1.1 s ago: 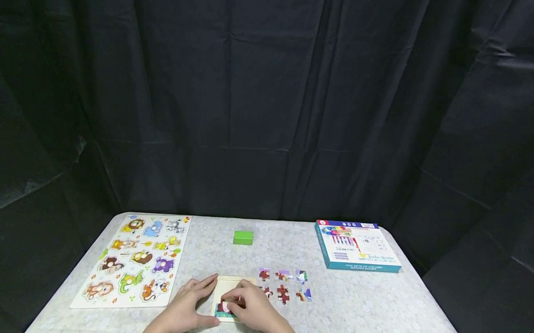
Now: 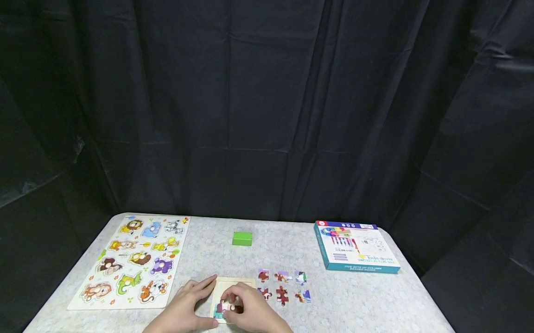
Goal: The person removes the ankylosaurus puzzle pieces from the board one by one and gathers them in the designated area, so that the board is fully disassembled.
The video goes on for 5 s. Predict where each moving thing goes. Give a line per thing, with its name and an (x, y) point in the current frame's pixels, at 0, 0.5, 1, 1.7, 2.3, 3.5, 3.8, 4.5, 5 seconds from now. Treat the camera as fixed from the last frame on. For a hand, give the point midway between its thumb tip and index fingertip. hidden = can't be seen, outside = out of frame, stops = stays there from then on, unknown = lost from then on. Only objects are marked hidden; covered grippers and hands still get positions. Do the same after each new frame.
teal and maroon corner jigsaw piece: (220, 312) (220, 311) (220, 311) (227, 298) (257, 312) (262, 323) stops
right hand: (235, 301) (233, 304) (233, 304) (239, 289) (269, 303) (271, 314) (272, 315) (272, 314) (268, 304)

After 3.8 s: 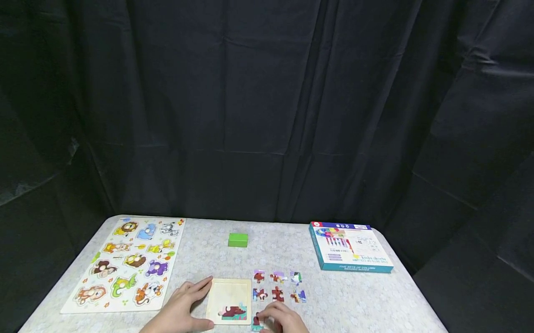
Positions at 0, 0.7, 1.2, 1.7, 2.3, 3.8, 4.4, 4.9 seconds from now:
right hand: (267, 315) (268, 315) (264, 305) (237, 289) (233, 298) (237, 307) (238, 306) (240, 304)

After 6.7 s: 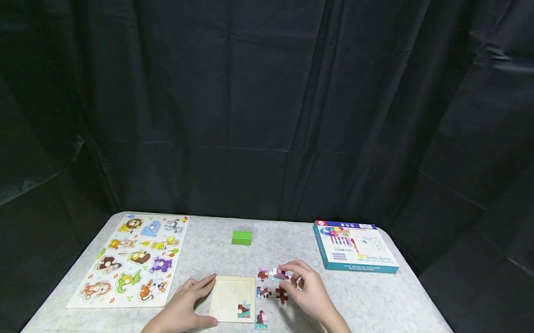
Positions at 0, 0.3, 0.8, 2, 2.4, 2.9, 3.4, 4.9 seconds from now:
maroon and white edge jigsaw piece: (279, 274) (291, 298) (286, 316) stops
right hand: (287, 270) (298, 290) (296, 305) (294, 307) (295, 306) (288, 295) (259, 284) (252, 304)

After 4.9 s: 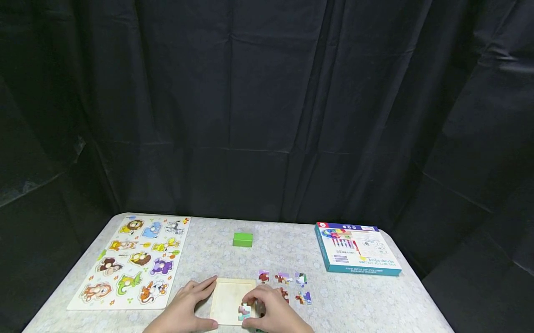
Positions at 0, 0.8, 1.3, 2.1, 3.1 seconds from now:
teal and red corner jigsaw piece: (244, 313) (244, 313) (245, 312) (268, 289) (312, 320)
right hand: (252, 307) (253, 307) (253, 306) (277, 282) (319, 311)

